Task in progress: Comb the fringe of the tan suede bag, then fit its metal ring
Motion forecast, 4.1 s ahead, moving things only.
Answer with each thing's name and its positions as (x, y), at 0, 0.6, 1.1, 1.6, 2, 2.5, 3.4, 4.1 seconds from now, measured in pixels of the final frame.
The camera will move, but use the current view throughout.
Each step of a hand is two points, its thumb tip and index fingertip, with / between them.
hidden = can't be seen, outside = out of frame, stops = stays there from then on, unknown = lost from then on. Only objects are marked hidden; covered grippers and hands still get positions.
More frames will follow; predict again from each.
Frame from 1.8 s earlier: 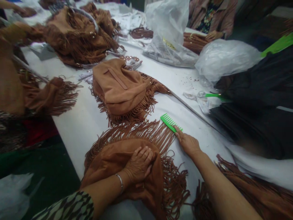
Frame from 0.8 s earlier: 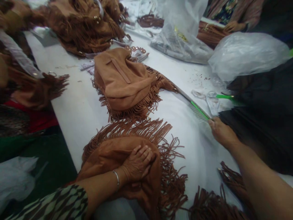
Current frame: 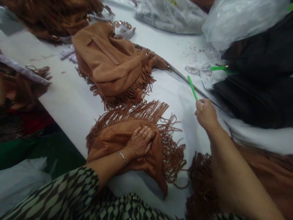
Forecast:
green plastic comb: (193, 90) (179, 136) (183, 130) (184, 136) (203, 123) (164, 136) (163, 156) (196, 127)
left hand: (151, 144)/(153, 133) (151, 144)/(152, 134) (150, 144)/(153, 134) (173, 137)/(171, 126) (163, 139)/(162, 139) (148, 141)/(150, 134) (145, 140)/(146, 132) (143, 137)/(145, 130)
right hand: (197, 105)/(198, 104) (185, 152)/(188, 145) (192, 142)/(194, 133) (191, 152)/(196, 141) (211, 140)/(210, 132) (171, 149)/(172, 139) (169, 176)/(171, 164) (200, 143)/(199, 135)

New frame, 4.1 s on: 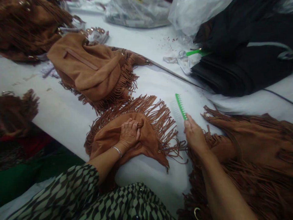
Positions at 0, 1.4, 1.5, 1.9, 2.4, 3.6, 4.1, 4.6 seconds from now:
green plastic comb: (181, 108) (242, 110) (176, 124) (170, 125) (171, 110) (216, 108) (179, 112) (189, 152)
left hand: (138, 129)/(138, 123) (133, 127)/(133, 120) (145, 132)/(145, 125) (154, 138)/(158, 131) (155, 138)/(157, 131) (154, 137)/(154, 133) stops
right hand: (187, 121)/(186, 114) (248, 117)/(221, 118) (188, 138)/(183, 130) (175, 135)/(175, 127) (180, 123)/(177, 116) (211, 119)/(206, 114) (183, 123)/(183, 118) (190, 173)/(192, 159)

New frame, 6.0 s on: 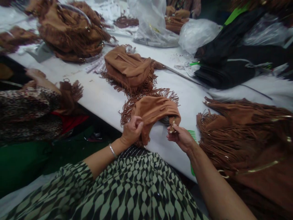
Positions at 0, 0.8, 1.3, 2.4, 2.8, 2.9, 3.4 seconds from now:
tan suede fringed bag: (153, 111) (144, 113) (143, 109) (142, 104) (141, 104) (142, 104) (144, 105)
left hand: (142, 123)/(141, 120) (156, 125)/(153, 129) (154, 116)/(150, 121) (150, 109)/(150, 113) (150, 109)/(150, 113) (150, 109)/(150, 113) (150, 112)/(150, 115)
right hand: (173, 124)/(169, 128) (166, 125)/(164, 130) (153, 120)/(151, 122) unknown

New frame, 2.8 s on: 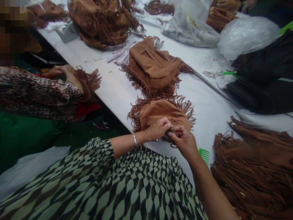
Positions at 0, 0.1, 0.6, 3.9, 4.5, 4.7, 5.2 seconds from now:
tan suede fringed bag: (161, 115) (162, 115) (164, 116) (161, 116) (160, 118) (161, 116) (174, 125)
left hand: (170, 123)/(169, 128) (170, 124)/(169, 128) (170, 126)/(168, 130) (101, 135)/(98, 132) (129, 147)/(128, 148) (134, 145)/(134, 143) (138, 138)/(137, 130)
right hand: (170, 132)/(173, 132) (172, 131)/(175, 132) (171, 134)/(170, 135) (161, 134)/(161, 135) (137, 129)/(135, 128) (136, 123)/(140, 123) (148, 120)/(153, 121)

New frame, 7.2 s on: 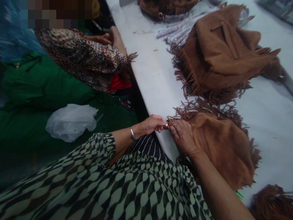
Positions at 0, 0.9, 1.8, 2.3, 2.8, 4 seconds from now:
left hand: (168, 123)/(164, 125) (168, 125)/(165, 127) (165, 131)/(163, 132) (166, 133)/(164, 132) (161, 132)/(160, 133) (165, 134)/(160, 135)
right hand: (171, 126)/(170, 128) (171, 127)/(170, 129) (167, 131)/(169, 133) (168, 130)/(169, 132) (170, 129)/(169, 131) (170, 126)/(170, 131)

